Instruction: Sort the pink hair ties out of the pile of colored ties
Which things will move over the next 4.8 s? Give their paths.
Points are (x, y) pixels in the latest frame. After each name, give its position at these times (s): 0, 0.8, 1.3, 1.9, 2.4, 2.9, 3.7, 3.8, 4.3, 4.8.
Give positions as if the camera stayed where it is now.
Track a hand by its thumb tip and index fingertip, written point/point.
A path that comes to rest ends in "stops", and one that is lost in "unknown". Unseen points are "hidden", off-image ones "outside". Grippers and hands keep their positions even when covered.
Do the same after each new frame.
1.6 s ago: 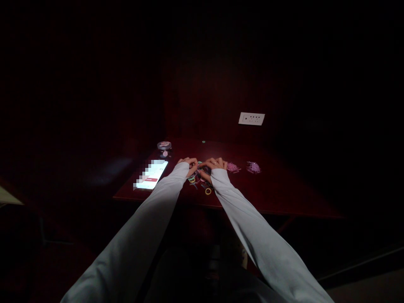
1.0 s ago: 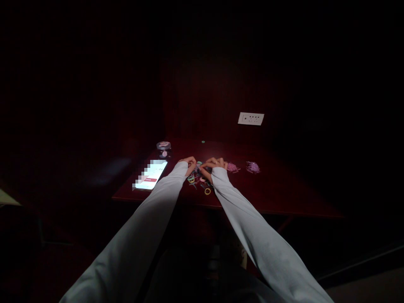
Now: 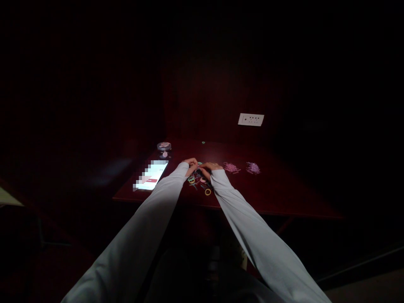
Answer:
left hand: (197, 166)/(195, 167) (203, 162)/(199, 166) (202, 160)/(198, 164) (202, 161)/(198, 165) (203, 161)/(198, 166) (202, 161)/(197, 166) (200, 159)/(196, 164) (200, 158)/(195, 163) (196, 154)/(192, 162) (198, 158)/(197, 163)

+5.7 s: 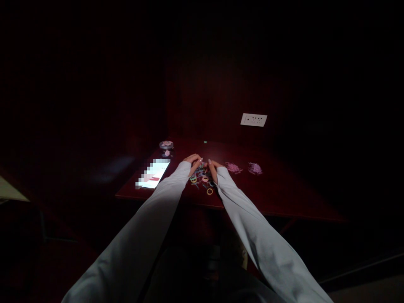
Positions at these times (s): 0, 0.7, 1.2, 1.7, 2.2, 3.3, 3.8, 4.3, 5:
thin purple hair tie: hidden (207, 163) (210, 161) (214, 158) (247, 161) hidden hidden hidden hidden
thin purple hair tie: hidden hidden hidden hidden hidden hidden (208, 168) (253, 161) hidden
left hand: (203, 158)/(199, 165) (202, 159)/(199, 165) (202, 159)/(199, 164) (202, 160)/(200, 165) (203, 161)/(200, 165) (203, 162)/(200, 166) (204, 167)/(201, 170) unknown
right hand: (208, 158)/(203, 168) (206, 161)/(207, 169) (210, 158)/(210, 167) (215, 156)/(214, 165) (249, 158)/(247, 166) (212, 168)/(213, 166) (207, 168)/(208, 170) (254, 157)/(253, 164) (258, 164)/(255, 174)

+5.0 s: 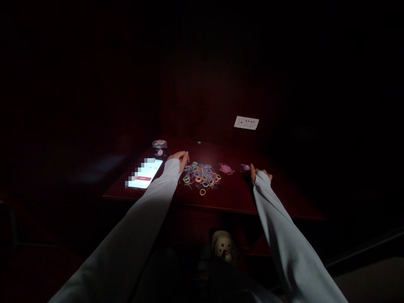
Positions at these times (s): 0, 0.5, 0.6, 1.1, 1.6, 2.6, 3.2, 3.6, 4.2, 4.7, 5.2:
thin purple hair tie: hidden hidden hidden hidden hidden (180, 181) (246, 167) hidden hidden hidden hidden
left hand: (187, 152)/(187, 162) (181, 148)/(183, 159) (175, 144)/(181, 156) (168, 143)/(178, 155) (170, 144)/(178, 156) (172, 145)/(180, 158) (180, 148)/(182, 161) (189, 157)/(190, 162) (186, 163)/(193, 164) stops
right hand: (251, 166)/(248, 175) (252, 165)/(247, 171) (247, 162)/(243, 168) (180, 182)/(181, 179) (181, 179)/(181, 181) (180, 179)/(182, 181) (247, 164)/(247, 171) (241, 164)/(240, 169) (196, 181)/(192, 179) (196, 180)/(196, 180) (197, 179)/(196, 180)

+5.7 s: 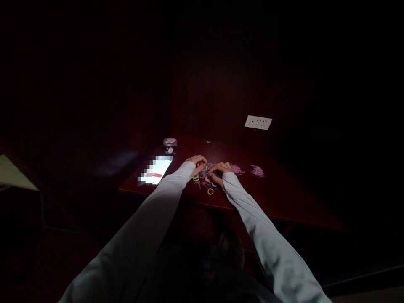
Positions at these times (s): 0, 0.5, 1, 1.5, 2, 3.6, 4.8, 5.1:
left hand: (203, 163)/(205, 166) (210, 169)/(205, 175) (210, 167)/(206, 175) (211, 168)/(207, 175) (208, 159)/(205, 169) (204, 157)/(199, 172) (203, 176)/(202, 174) (205, 181)/(202, 175)
right hand: (208, 173)/(208, 173) (215, 169)/(213, 167) stops

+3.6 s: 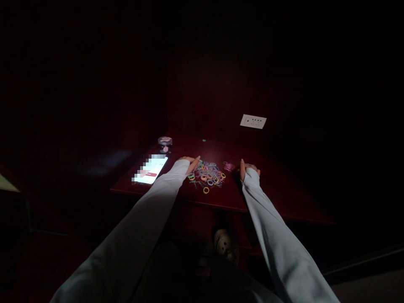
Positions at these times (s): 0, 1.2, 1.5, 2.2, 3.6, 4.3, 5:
left hand: (199, 156)/(194, 170) (198, 174)/(197, 173) (200, 180)/(197, 174) (197, 175)/(198, 173) (203, 171)/(202, 169) (201, 169)/(200, 168) (204, 171)/(204, 169)

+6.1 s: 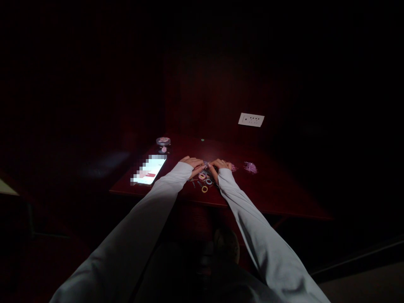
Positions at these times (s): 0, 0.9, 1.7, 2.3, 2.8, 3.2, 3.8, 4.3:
thin purple hair tie: (208, 165) (208, 164) (223, 159) (254, 165) hidden hidden hidden hidden
thin pink hair tie: hidden hidden hidden hidden hidden (206, 163) (218, 160) (226, 157)
left hand: (203, 166)/(201, 169) (203, 167)/(205, 168) (200, 165)/(200, 168) (199, 166)/(198, 170) (200, 166)/(198, 169) (202, 167)/(200, 170) (199, 164)/(197, 167) (185, 158)/(189, 159)
right hand: (207, 163)/(206, 168) (206, 162)/(205, 169) (225, 156)/(223, 162) (258, 159)/(257, 169) (255, 161)/(249, 163) (206, 163)/(204, 164) (219, 157)/(218, 161) (227, 158)/(225, 159)

